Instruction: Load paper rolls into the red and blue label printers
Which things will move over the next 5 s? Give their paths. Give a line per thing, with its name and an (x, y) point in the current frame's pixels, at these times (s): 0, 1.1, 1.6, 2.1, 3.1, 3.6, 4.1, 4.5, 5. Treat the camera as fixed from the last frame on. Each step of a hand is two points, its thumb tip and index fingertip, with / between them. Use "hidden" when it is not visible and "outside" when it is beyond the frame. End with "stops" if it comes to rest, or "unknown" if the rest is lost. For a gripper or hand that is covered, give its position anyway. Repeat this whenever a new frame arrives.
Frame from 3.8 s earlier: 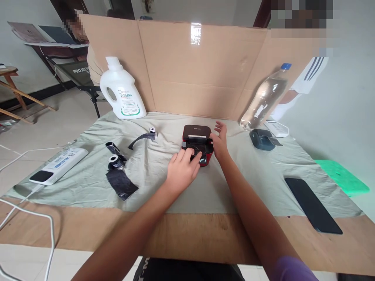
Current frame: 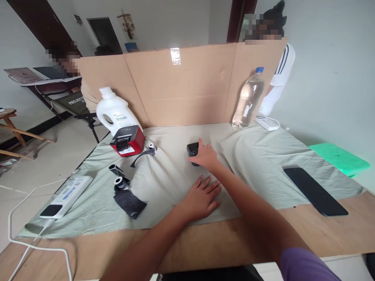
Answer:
small black paper roll with white core: hidden hidden hidden hidden (193, 150) (191, 145) (140, 153) (141, 154) (143, 156)
left hand: (220, 203)/(222, 188) (186, 154)/(186, 153) (185, 156)/(183, 156) (185, 154)/(185, 153) stops
right hand: (190, 159)/(201, 140) (202, 148)/(199, 145) (203, 148)/(202, 144) (202, 148)/(198, 143) (200, 146)/(195, 144) (193, 145)/(193, 142) (142, 157)/(140, 155) (118, 167)/(120, 163) (124, 180)/(120, 176)

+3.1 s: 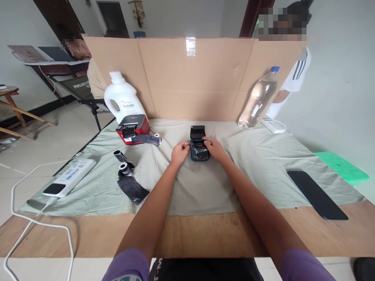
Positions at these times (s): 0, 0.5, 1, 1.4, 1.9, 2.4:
black paper roll with long wide tail: (125, 169) (125, 169) (125, 169) (125, 169) (126, 166) (191, 130)
small black paper roll with white core: (199, 144) (198, 139) (146, 141) (147, 143) stops
left hand: (188, 147)/(191, 146) (188, 146)/(191, 146) (189, 146)/(191, 144) (188, 145)/(191, 144) (189, 145)/(191, 145) (179, 132)/(188, 136)
right hand: (206, 141)/(201, 138) (200, 138)/(200, 136) (148, 146)/(146, 143) (124, 152)/(126, 148) (130, 165)/(127, 161) (194, 132)/(201, 129)

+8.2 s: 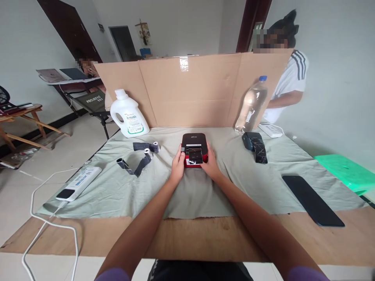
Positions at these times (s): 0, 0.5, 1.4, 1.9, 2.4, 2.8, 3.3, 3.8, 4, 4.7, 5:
red label printer: (194, 150) (195, 151) (193, 151) (190, 151) (188, 147) (187, 143) (181, 148) (186, 147) (191, 150) (194, 148) (194, 148)
black paper roll with dark core: (122, 163) (122, 163) (122, 163) (122, 163) (122, 163) (122, 163) (122, 163) (126, 158) (175, 135) (195, 147) (195, 147)
black paper roll with white core: hidden hidden (193, 147) (186, 136) (121, 146) (126, 151) (129, 153) (132, 154) stops
left hand: (184, 152)/(184, 145) (181, 151)/(184, 151) (178, 152)/(184, 151) (175, 152)/(183, 150) unknown

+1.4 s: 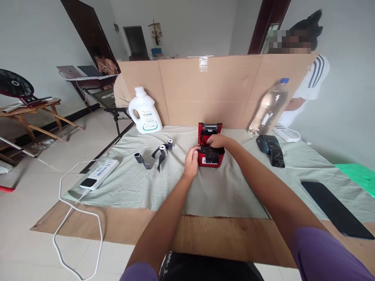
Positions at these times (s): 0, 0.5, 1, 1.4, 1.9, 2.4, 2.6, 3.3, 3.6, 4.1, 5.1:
red label printer: (210, 150) (208, 150) (206, 145) (205, 142) (200, 146) (205, 145) (209, 148) stops
black paper roll with dark core: (139, 158) (139, 158) (139, 158) (139, 158) (139, 158) (148, 152) (197, 133) (211, 146) (212, 146) hidden hidden
black paper roll with white core: (209, 146) (205, 135) (141, 140) (143, 146) (146, 147) stops
right hand: (212, 147)/(208, 147) (200, 133)/(201, 132) (140, 141)/(138, 139) (144, 147)/(141, 145) (134, 151)/(140, 148) (153, 147)/(154, 144) (200, 133)/(200, 133) (213, 143)/(211, 141) unknown

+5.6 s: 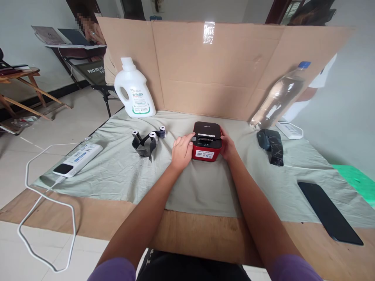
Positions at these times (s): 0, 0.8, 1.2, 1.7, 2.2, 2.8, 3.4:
left hand: (190, 142)/(195, 134) (193, 143)/(196, 132) (192, 142)/(195, 133) (191, 141)/(194, 133) (198, 136)/(201, 128) stops

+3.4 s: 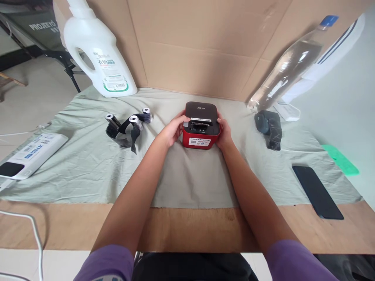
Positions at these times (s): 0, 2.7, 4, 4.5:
red label printer: (200, 126) (117, 97) stops
dark blue label printer: (267, 123) (267, 123) (233, 126) (195, 140)
left hand: (190, 121)/(194, 110) (87, 82)/(86, 77) (210, 175)/(216, 163) (180, 146)/(188, 137)
right hand: (217, 120)/(213, 108) (128, 104)/(133, 93) (227, 129)/(249, 114) (183, 148)/(205, 126)

